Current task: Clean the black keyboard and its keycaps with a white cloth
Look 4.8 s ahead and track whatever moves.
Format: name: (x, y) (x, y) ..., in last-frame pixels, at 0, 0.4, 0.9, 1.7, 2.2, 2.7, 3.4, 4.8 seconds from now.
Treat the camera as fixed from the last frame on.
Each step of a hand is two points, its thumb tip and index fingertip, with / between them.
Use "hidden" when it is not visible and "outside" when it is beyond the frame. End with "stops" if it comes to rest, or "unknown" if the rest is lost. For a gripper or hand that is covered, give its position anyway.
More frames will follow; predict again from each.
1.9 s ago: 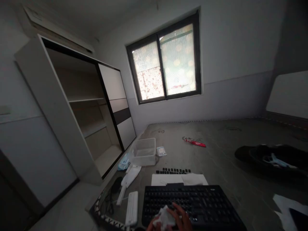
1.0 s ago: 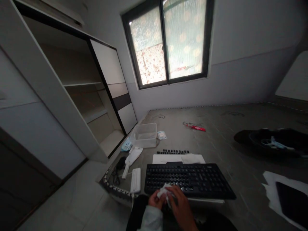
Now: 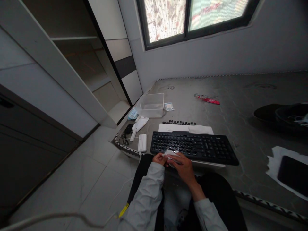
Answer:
white cloth: (169, 155) (171, 156) (172, 157) (175, 154) (172, 155) (170, 156) (170, 156) (156, 151)
black keycap: hidden hidden hidden hidden (170, 157) (171, 155) (173, 156) (168, 142)
left hand: (167, 156)/(165, 157) (169, 156)/(169, 157) (170, 157)/(169, 156) (171, 160)/(168, 156) (170, 158)/(168, 155) (170, 157)/(167, 156) (169, 156)/(168, 155) (153, 151)/(153, 150)
right hand: (169, 160)/(167, 156) (172, 157)/(169, 156) (176, 154)/(170, 155) (174, 158)/(171, 156) (172, 160)/(170, 153) (173, 158)/(170, 154) (173, 158)/(172, 153) (168, 145)/(169, 141)

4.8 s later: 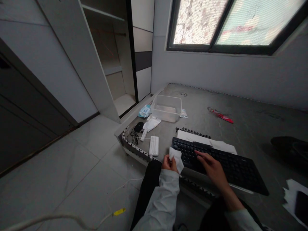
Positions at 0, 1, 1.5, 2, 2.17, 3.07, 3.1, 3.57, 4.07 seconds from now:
black keycap: (195, 153) (179, 147) (179, 148) (178, 147) (178, 147) (178, 147) (178, 146) (178, 147) hidden
right hand: (198, 157)/(195, 152) (179, 146)/(179, 147) (179, 146)/(178, 147) (179, 146)/(180, 146) (179, 146)/(180, 147) (179, 146)/(180, 147) (180, 146)/(180, 147) (179, 147)/(180, 147) (193, 135)/(193, 135)

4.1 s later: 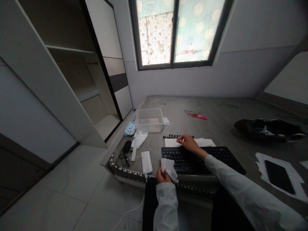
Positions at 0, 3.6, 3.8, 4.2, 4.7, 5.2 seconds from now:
white cloth: (169, 168) (194, 175) (191, 175) (192, 173) (197, 174) (194, 179)
left hand: (165, 170)/(163, 168) (189, 176)/(187, 171) (184, 175)/(186, 169) (185, 175)/(185, 166) (199, 178)/(192, 171) (196, 176)/(189, 173)
right hand: (178, 140)/(178, 141) (203, 178)/(195, 175) (201, 181)/(196, 178) (201, 180)/(197, 179) (199, 180)/(193, 178) (201, 179)/(194, 170)

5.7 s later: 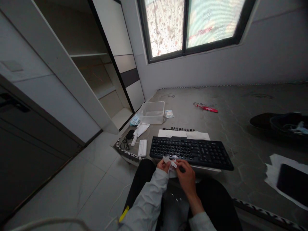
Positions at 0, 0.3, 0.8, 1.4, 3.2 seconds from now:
left hand: (171, 162)/(170, 160) (173, 164)/(171, 162) (169, 161)/(169, 161) (173, 165)/(170, 167) (172, 163)/(170, 163)
right hand: (176, 164)/(174, 165) (175, 166)/(174, 164) (173, 167)/(169, 162) (176, 165)/(174, 165) (180, 162)/(181, 160)

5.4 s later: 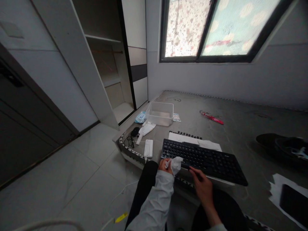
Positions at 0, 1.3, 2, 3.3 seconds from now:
white cloth: (175, 165) (172, 165) (173, 165) (169, 162)
black keycap: (189, 169) (171, 148) (172, 148) hidden
left hand: (172, 161)/(171, 162) (166, 160)/(168, 161) (166, 160)/(168, 161) (163, 159)/(165, 159)
right hand: (190, 171)/(190, 168) (172, 147)/(173, 148) (172, 146)/(173, 148) (185, 134)/(185, 136)

